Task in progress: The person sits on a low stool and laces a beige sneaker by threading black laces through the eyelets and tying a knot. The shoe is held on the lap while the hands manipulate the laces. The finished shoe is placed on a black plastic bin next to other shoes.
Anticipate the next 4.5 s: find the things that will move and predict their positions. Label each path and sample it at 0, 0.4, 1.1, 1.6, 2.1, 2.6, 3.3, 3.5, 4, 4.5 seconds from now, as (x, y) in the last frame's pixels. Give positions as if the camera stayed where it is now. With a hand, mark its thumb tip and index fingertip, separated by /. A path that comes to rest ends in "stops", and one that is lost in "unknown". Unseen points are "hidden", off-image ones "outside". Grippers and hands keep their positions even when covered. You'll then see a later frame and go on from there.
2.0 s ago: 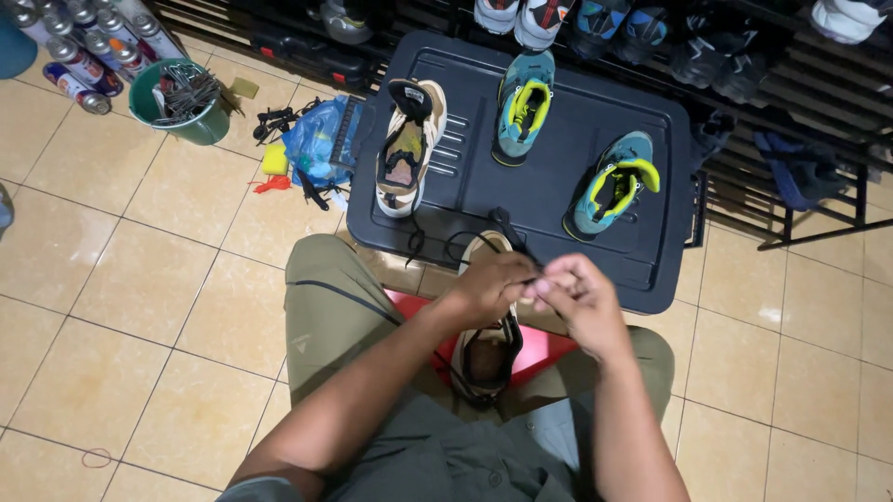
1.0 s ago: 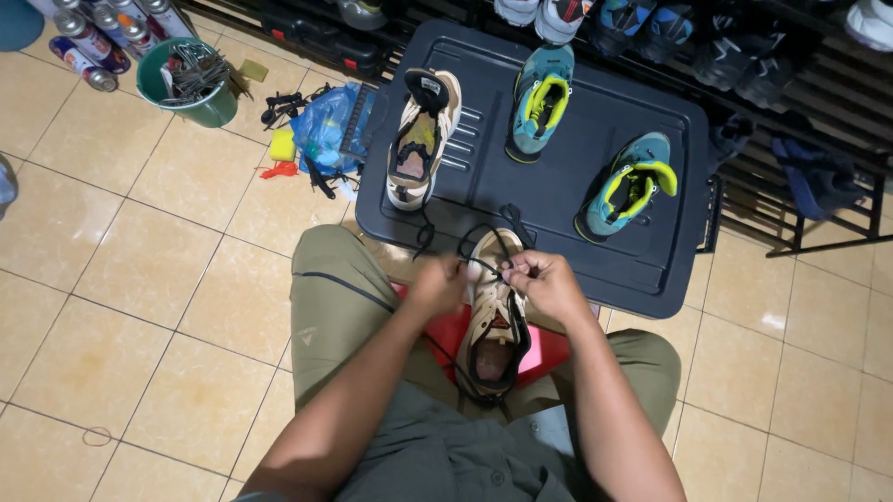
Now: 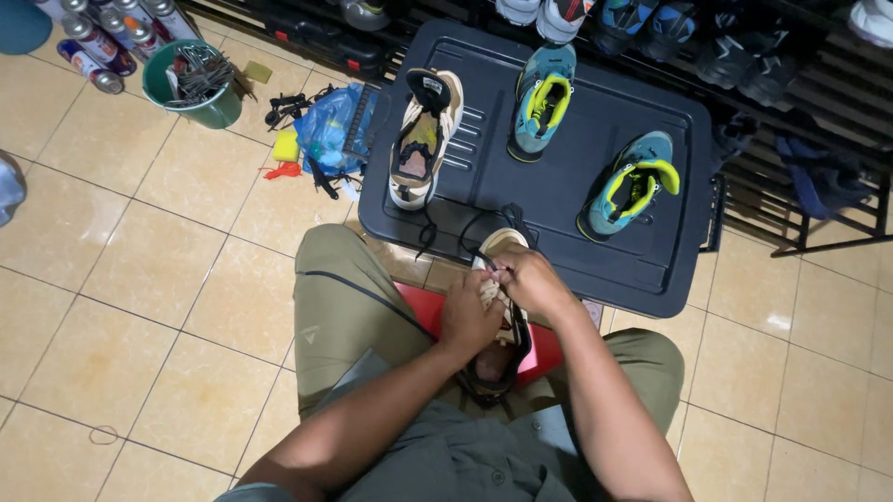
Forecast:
beige sneaker: (498, 315) (500, 315) (498, 314) (502, 317) (501, 316) (502, 315) (507, 319) (510, 318) (519, 314) (511, 319)
black shoelace: (491, 265) (491, 265) (494, 271) (516, 289) (510, 288) (506, 286) (515, 297) (519, 295) stops
left hand: (496, 302)/(488, 277) (494, 298)/(489, 279) (492, 296)/(485, 279) (490, 308)/(507, 281) (485, 300)/(496, 282) (494, 297)/(494, 283) (494, 305)/(503, 289) (512, 307)/(507, 285) (524, 339)/(513, 317) (497, 306)/(493, 298)
right hand: (489, 274)/(495, 275) (490, 278)/(499, 280) (503, 302)/(511, 303) (733, 371)/(730, 374) (798, 440)/(809, 449) (514, 299)/(520, 298) (516, 340)/(513, 341) (546, 317)/(544, 320) (555, 310)/(553, 315) (556, 314)/(559, 329)

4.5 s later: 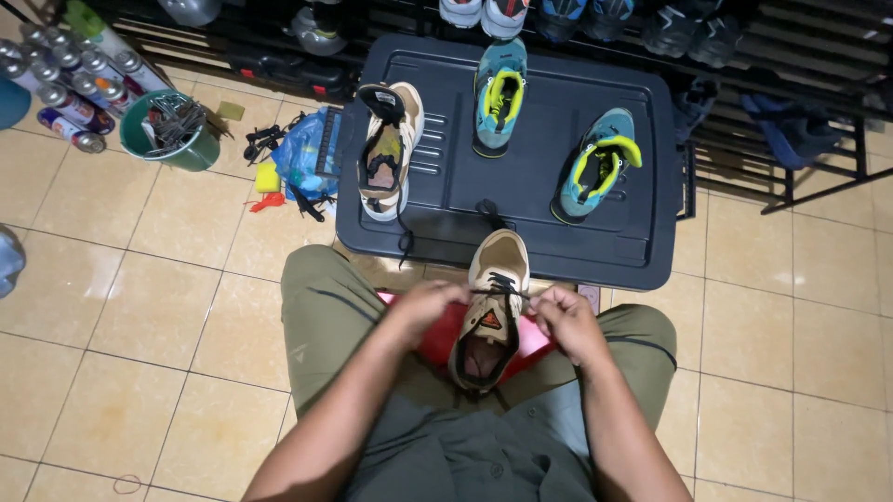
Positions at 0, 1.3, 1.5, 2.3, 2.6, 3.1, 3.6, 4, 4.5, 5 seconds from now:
left hand: (473, 299)/(471, 292) (507, 285)/(506, 283) (506, 286)/(507, 282) (456, 240)/(471, 233) (398, 227)/(401, 225) (501, 312)/(502, 303) stops
right hand: (534, 299)/(539, 313) (519, 296)/(517, 306) (515, 289)/(514, 298) (574, 306)/(569, 310) (578, 330)/(576, 328) (523, 292)/(524, 282) (530, 289)/(530, 282) (525, 292)/(526, 282) (521, 294)/(527, 285) (513, 299)/(517, 291)

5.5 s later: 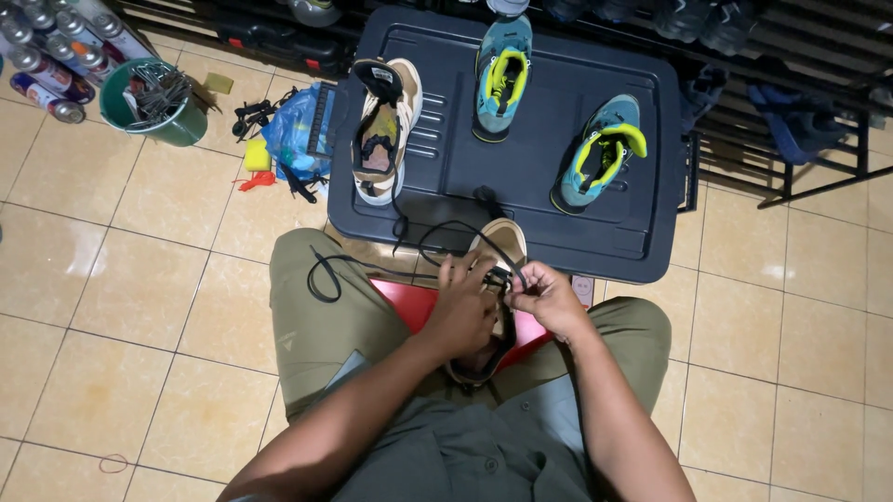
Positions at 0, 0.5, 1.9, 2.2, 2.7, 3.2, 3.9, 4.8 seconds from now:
beige sneaker: (494, 298) (487, 304) (490, 299) (491, 301) (488, 299) (484, 307) stops
black shoelace: (498, 276) (494, 285) (498, 277) (501, 280) (497, 281) (497, 279) (493, 279) (498, 314)
left hand: (494, 315)/(492, 311) (310, 331)/(313, 329) (493, 307)/(490, 297) (495, 317)/(486, 322) (484, 366)/(475, 372) (484, 283)/(469, 278) (472, 297)/(473, 301) (508, 309)/(499, 313)
right hand: (505, 301)/(511, 287) (506, 301)/(514, 287) (518, 278)/(521, 278) (517, 285)/(530, 260) (515, 294)/(522, 273) (522, 292)/(527, 274) (503, 289)/(508, 286) (508, 326)/(522, 298)

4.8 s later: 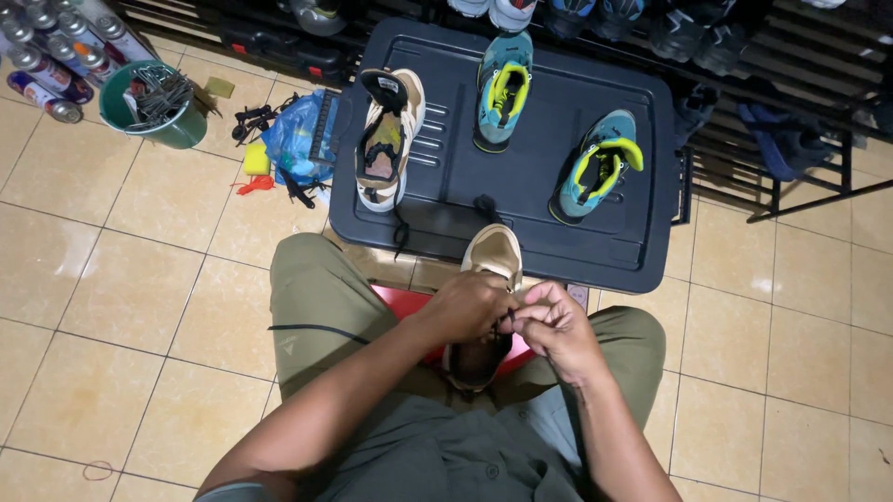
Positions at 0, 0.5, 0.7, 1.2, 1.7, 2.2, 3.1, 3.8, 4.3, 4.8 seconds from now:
black shoelace: (504, 315) (507, 304) (538, 299) (534, 295) (511, 272) (507, 276) (489, 268) (482, 273) (486, 278) (502, 283)
left hand: (513, 311)/(504, 314) (471, 270)/(476, 268) (531, 313)/(545, 276) (513, 275)/(517, 270) (477, 266)/(488, 213) (477, 250)/(490, 229) (496, 313)/(482, 276) (488, 302)/(476, 291) (479, 296)/(486, 266) (480, 301)/(491, 279)
right hand: (513, 327)/(528, 299) (591, 342)/(595, 316) (565, 328)/(566, 301) (573, 336)/(578, 314) (617, 307)/(617, 314) (531, 318)/(520, 316) (482, 279)/(484, 272) (482, 292)/(484, 294) (485, 297)/(490, 299) (619, 302)/(610, 283)

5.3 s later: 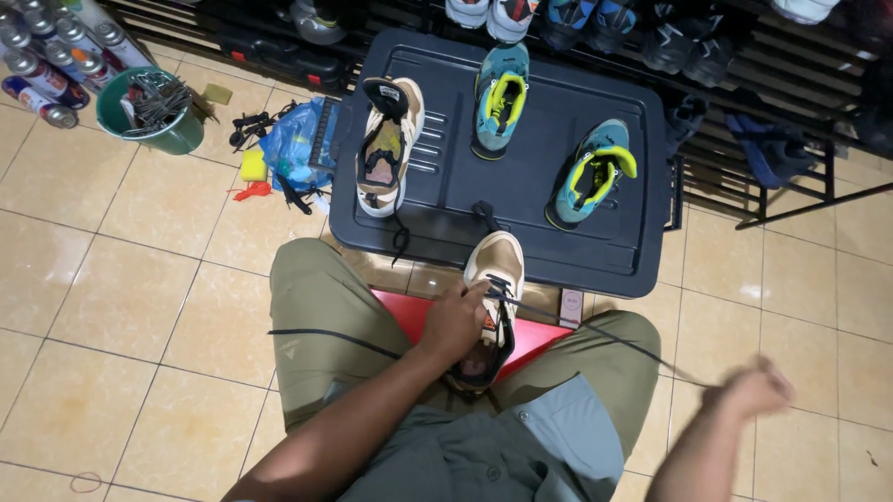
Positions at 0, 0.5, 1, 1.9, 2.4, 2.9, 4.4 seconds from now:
left hand: (478, 309)/(487, 282) (485, 309)/(483, 289) (478, 310)/(482, 297) (485, 333)/(484, 327) (427, 270)/(444, 263) (504, 310)/(506, 308) (517, 326)/(504, 320)
right hand: (753, 381)/(772, 367) (503, 304)/(506, 304) (510, 329)/(511, 335) (524, 313)/(523, 320) (527, 323)/(524, 324) (592, 325)/(587, 321) (521, 308)/(526, 299)

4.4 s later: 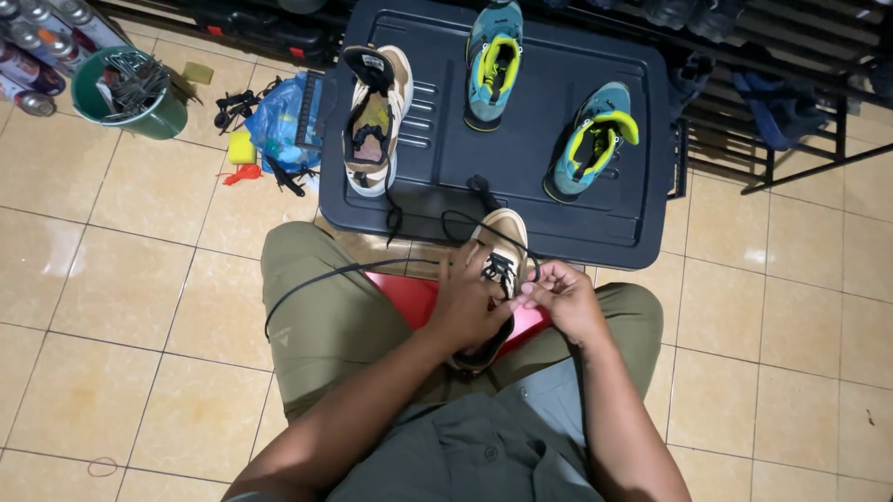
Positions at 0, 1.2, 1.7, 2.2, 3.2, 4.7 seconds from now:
left hand: (517, 305)/(503, 300) (505, 311)/(506, 298) (508, 312)/(507, 297) (513, 317)/(505, 301) (466, 282)/(460, 288) (491, 306)/(491, 295)
right hand: (520, 286)/(526, 278) (514, 299)/(517, 293) (519, 301)/(519, 298) (515, 303)/(512, 299) (494, 307)/(512, 308) (512, 291)/(526, 300)

